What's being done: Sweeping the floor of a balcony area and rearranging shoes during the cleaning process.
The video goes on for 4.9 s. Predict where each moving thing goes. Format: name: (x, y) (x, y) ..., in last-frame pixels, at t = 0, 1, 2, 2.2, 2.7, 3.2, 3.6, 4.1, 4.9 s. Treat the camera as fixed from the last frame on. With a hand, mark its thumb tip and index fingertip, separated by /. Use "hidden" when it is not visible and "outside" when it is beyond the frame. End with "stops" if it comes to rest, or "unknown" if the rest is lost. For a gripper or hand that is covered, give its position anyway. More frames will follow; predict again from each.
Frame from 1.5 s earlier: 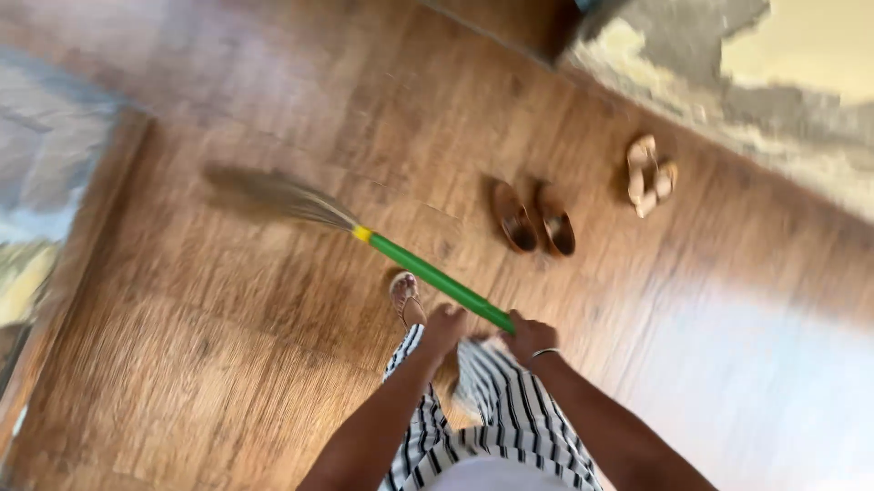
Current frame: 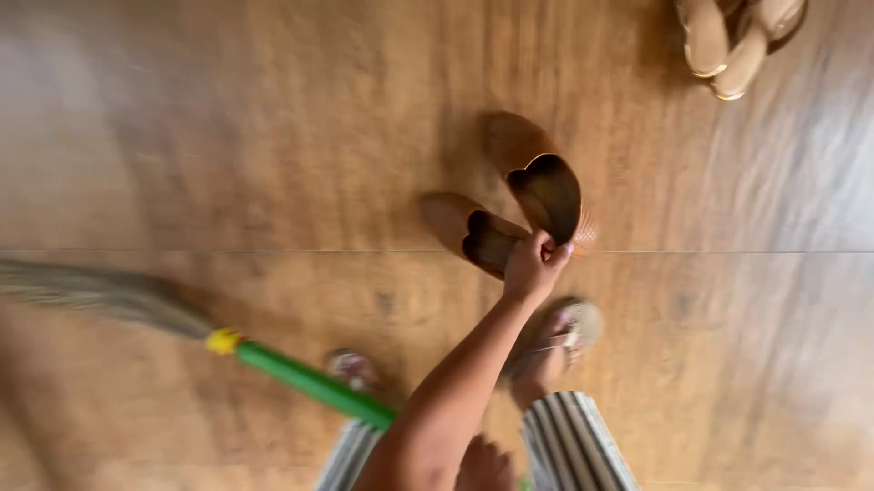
grass broom with green handle: hidden (232, 365) (226, 260) stops
brown leather shoe: (474, 235) (227, 218) (266, 180) (280, 171) (407, 227) (338, 321) (207, 463) outside outside
brown leather shoe: (542, 181) (269, 260) (426, 183) (455, 146) (376, 215) (250, 408) outside outside outside
left hand: (568, 248)/(547, 254) (313, 303)/(306, 298) (263, 239)/(261, 235) (266, 219)/(267, 213) (360, 245)/(365, 232) (298, 462)/(239, 402) outside outside outside

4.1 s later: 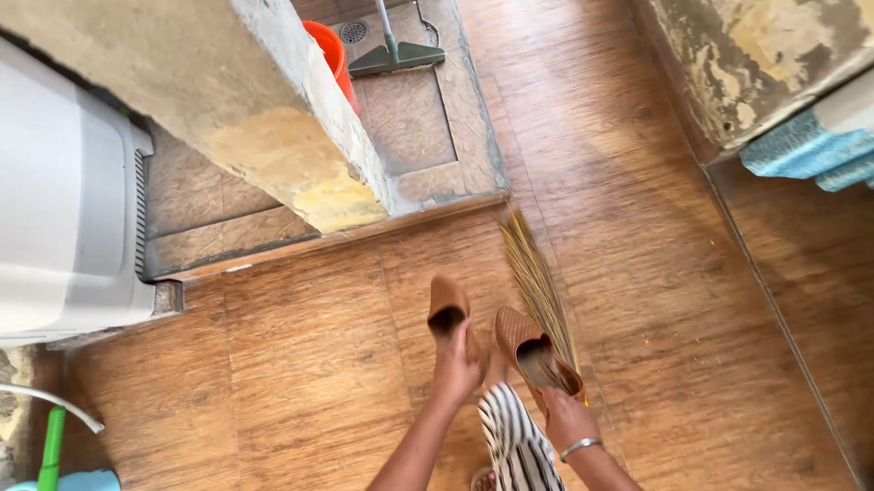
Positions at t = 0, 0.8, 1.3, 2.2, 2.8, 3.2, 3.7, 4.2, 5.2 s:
brown leather shoe: (449, 314) (454, 176) stops
brown leather shoe: (535, 357) (441, 235) (415, 202) (436, 178) stops
left hand: (475, 358)/(466, 317) (479, 188)/(467, 160) (417, 179)/(406, 167) (490, 384)/(491, 383) outside outside outside outside unknown
right hand: (552, 406)/(546, 394) (432, 240)/(435, 240) (405, 239)/(407, 235) (486, 392)/(488, 382) outside outside outside outside outside

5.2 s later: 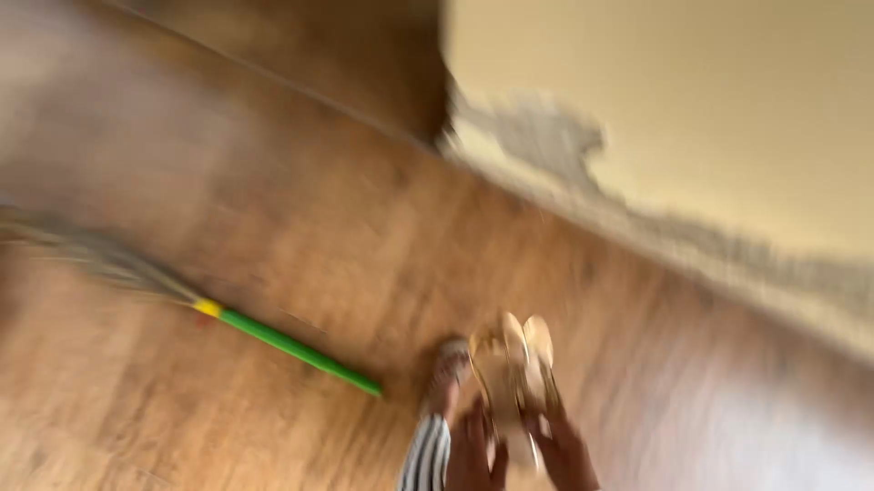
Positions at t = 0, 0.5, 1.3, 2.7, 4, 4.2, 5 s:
grass broom with green handle: (205, 307) (205, 307) (205, 307) (205, 307) (205, 307) (205, 307) (239, 322)
gold thong sandal: (485, 346) (432, 403) outside outside outside outside hidden
gold thong sandal: (539, 371) (476, 394) outside outside outside outside hidden
right hand: (533, 422)/(533, 396) (485, 480)/(474, 447) outside outside outside (21, 408)/(33, 401) (249, 334)/(257, 322)

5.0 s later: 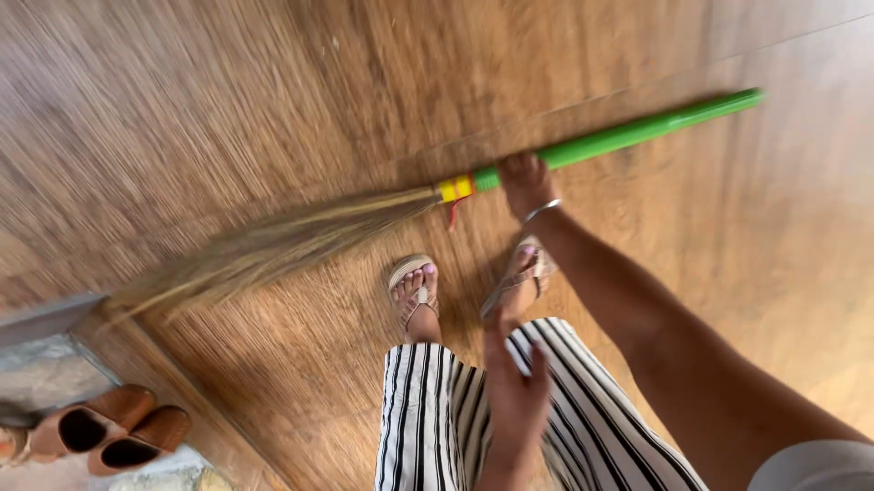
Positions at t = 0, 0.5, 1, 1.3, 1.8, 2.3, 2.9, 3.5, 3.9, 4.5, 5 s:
grass broom with green handle: (455, 188) (430, 297) (481, 365) (653, 305) outside outside outside outside outside outside outside
left hand: (537, 339)/(504, 299) (483, 340)/(490, 331) (584, 411)/(559, 392) (787, 446)/(733, 405) outside outside outside outside outside outside outside
right hand: (507, 179)/(502, 160) (514, 326)/(498, 283) outside outside outside outside outside outside outside outside outside

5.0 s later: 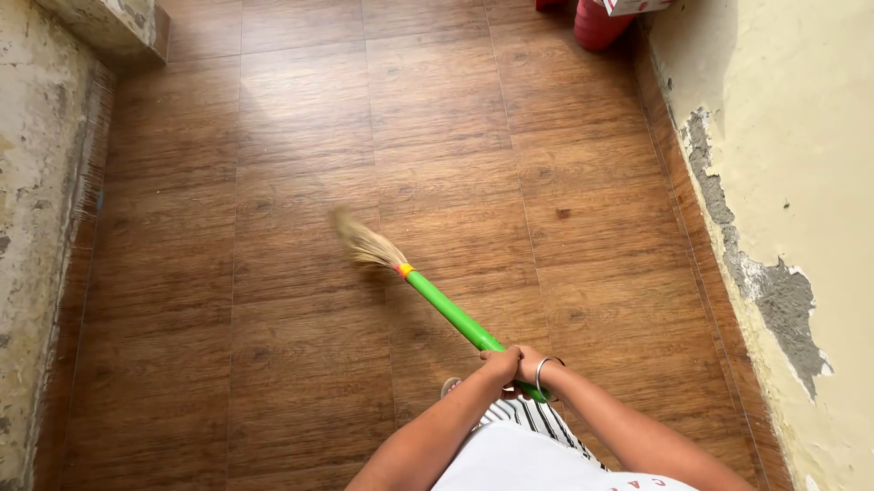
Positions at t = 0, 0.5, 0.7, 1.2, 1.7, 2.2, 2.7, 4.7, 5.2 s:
grass broom with green handle: (411, 276) (593, 126) (565, 117) (445, 14) outside outside outside outside outside
left hand: (516, 350)/(492, 357) (551, 241)/(550, 236) (550, 195)/(547, 199) (547, 68)/(501, 86) (475, 2)/(476, 25) outside outside outside outside
right hand: (497, 372)/(502, 371) (583, 221)/(587, 223) (570, 207)/(575, 204) (514, 113)/(514, 113) (459, 38)/(462, 43) outside outside outside outside

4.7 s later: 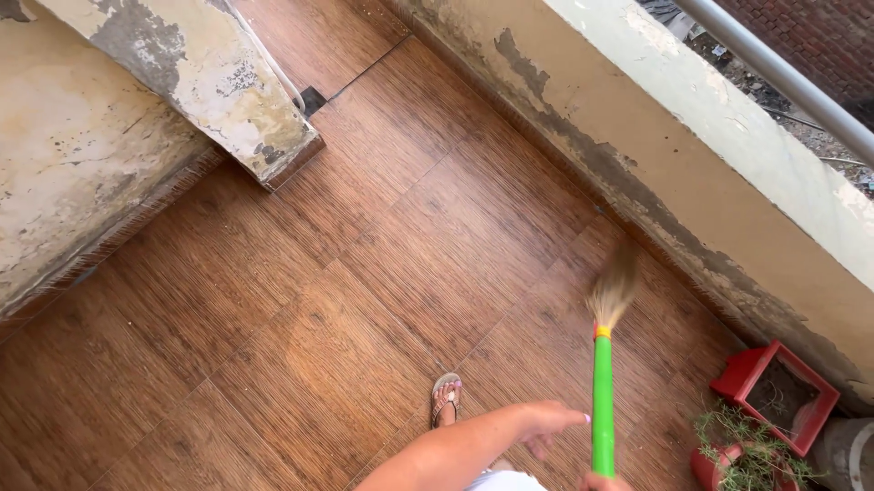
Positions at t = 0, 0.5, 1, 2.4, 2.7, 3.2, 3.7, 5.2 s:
grass broom with green handle: (602, 341) (476, 195) (478, 119) (397, 239) (429, 279) (376, 322) (417, 427) outside
left hand: (587, 420)/(573, 418) (558, 303)/(547, 305) (556, 189)/(524, 192) (542, 318)/(530, 323) (517, 369)/(511, 367) (491, 422)/(439, 409) outside outside
right hand: (582, 488)/(582, 489) (524, 313)/(523, 317) (508, 202)/(515, 205) (561, 367)/(557, 337) (521, 400)/(529, 379) (489, 483)/(485, 465) outside outside

